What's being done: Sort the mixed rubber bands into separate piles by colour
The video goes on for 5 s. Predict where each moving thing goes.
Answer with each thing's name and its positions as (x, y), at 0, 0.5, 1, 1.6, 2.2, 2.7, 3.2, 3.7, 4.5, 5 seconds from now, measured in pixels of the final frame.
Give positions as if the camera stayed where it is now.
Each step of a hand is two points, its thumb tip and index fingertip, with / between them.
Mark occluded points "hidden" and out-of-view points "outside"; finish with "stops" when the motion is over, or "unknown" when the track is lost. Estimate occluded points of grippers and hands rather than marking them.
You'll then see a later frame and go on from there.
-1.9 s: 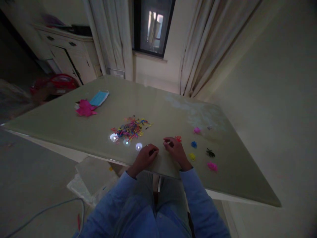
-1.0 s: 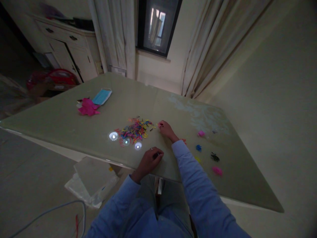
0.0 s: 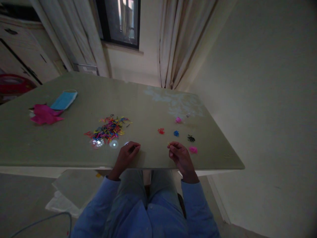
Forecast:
yellow rubber band: (169, 144) (178, 145) hidden hidden hidden hidden hidden hidden hidden hidden
red rubber band: hidden hidden hidden hidden hidden (105, 141) (128, 140) (159, 139) (160, 130) hidden
left hand: (139, 147)/(140, 147) (139, 147)/(139, 147) (139, 147)/(139, 147) (119, 142)/(119, 141) (107, 142)/(107, 142) (106, 143)/(108, 144) unknown
right hand: (171, 146)/(171, 144) (179, 144)/(179, 143) (177, 147)/(177, 146) (159, 154)/(157, 154) (158, 154)/(157, 154) (158, 154)/(157, 154) (159, 154)/(157, 154) (159, 154)/(157, 155) (159, 155)/(156, 156) (158, 153)/(156, 153)

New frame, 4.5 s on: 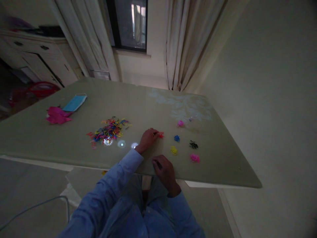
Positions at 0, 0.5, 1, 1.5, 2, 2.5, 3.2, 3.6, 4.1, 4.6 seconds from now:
yellow rubber band: hidden hidden hidden (131, 123) (142, 143) (172, 155) (178, 152) hidden hidden hidden
left hand: (159, 133)/(159, 135) (133, 145)/(135, 145) (129, 146)/(132, 145) (129, 146)/(132, 145) (129, 146)/(132, 146) (129, 146)/(131, 145) (129, 146)/(131, 145) (129, 146)/(131, 145) (123, 145)/(126, 145) (99, 138)/(101, 136)
right hand: (154, 161)/(151, 161) (154, 159)/(152, 158) (135, 138)/(133, 135) (132, 124)/(131, 126) (143, 140)/(144, 141) (174, 155)/(174, 156) (179, 153)/(178, 153) (178, 155)/(177, 154) (154, 155)/(153, 152) (156, 154)/(157, 152)

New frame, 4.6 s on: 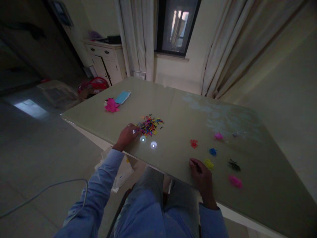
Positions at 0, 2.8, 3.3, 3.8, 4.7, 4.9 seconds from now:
yellow rubber band: hidden hidden hidden hidden (159, 131) (166, 134)
left hand: (139, 131)/(140, 130) (238, 177)/(235, 180) (196, 163)/(200, 164) (173, 156)/(176, 156) (172, 155)/(174, 156) (170, 155)/(174, 155)

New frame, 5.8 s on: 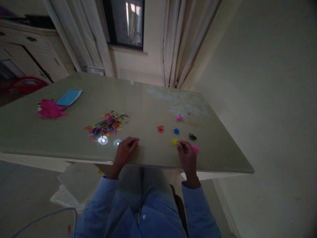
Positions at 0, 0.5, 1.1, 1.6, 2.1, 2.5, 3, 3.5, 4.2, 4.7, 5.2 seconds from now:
pink rubber band: hidden hidden hidden hidden hidden (109, 128) (137, 131) (169, 132) (196, 145) hidden hidden
left hand: (137, 141)/(139, 141) (137, 140)/(138, 140) (137, 140)/(138, 140) (133, 139)/(134, 135) (114, 132)/(115, 133) (111, 129)/(113, 130) (131, 129)/(133, 131) (167, 130)/(166, 134) (196, 144)/(194, 145) (196, 139)/(193, 143) (158, 135)/(156, 138)
right hand: (177, 144)/(177, 144) (180, 146)/(177, 145) (160, 148)/(158, 146) (155, 148)/(152, 148) (154, 148)/(152, 148) (154, 149)/(152, 148) stops

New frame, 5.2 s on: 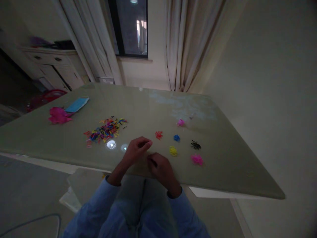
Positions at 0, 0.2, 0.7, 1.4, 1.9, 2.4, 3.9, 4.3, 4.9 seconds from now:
yellow rubber band: hidden hidden hidden (117, 134) (131, 135) (146, 141) hidden hidden hidden
left hand: (152, 143)/(151, 145) (135, 147)/(135, 149) (131, 152)/(130, 157) (131, 155)/(133, 158) (131, 153)/(131, 156) (131, 151)/(131, 154) (131, 151)/(130, 154) (123, 147)/(124, 145) (105, 142)/(106, 142)
right hand: (149, 160)/(146, 160) (147, 160)/(145, 160) (121, 135)/(119, 135) (119, 133)/(118, 135) (129, 138)/(131, 138) (145, 143)/(147, 143) (145, 157)/(145, 157) stops

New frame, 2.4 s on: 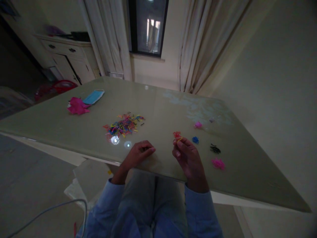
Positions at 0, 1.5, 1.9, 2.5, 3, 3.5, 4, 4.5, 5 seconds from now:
yellow rubber band: hidden hidden hidden hidden hidden hidden (115, 132) (155, 141) (198, 145)
left hand: (155, 149)/(153, 152) (155, 148)/(153, 152) (146, 143)/(146, 142) (125, 137)/(125, 137) (121, 135)/(122, 136) (118, 134)/(119, 135) (117, 133)/(118, 135) (152, 138)/(151, 143) (199, 140)/(195, 146)
right hand: (178, 142)/(178, 142) (168, 156)/(167, 156) (170, 155)/(168, 156) stops

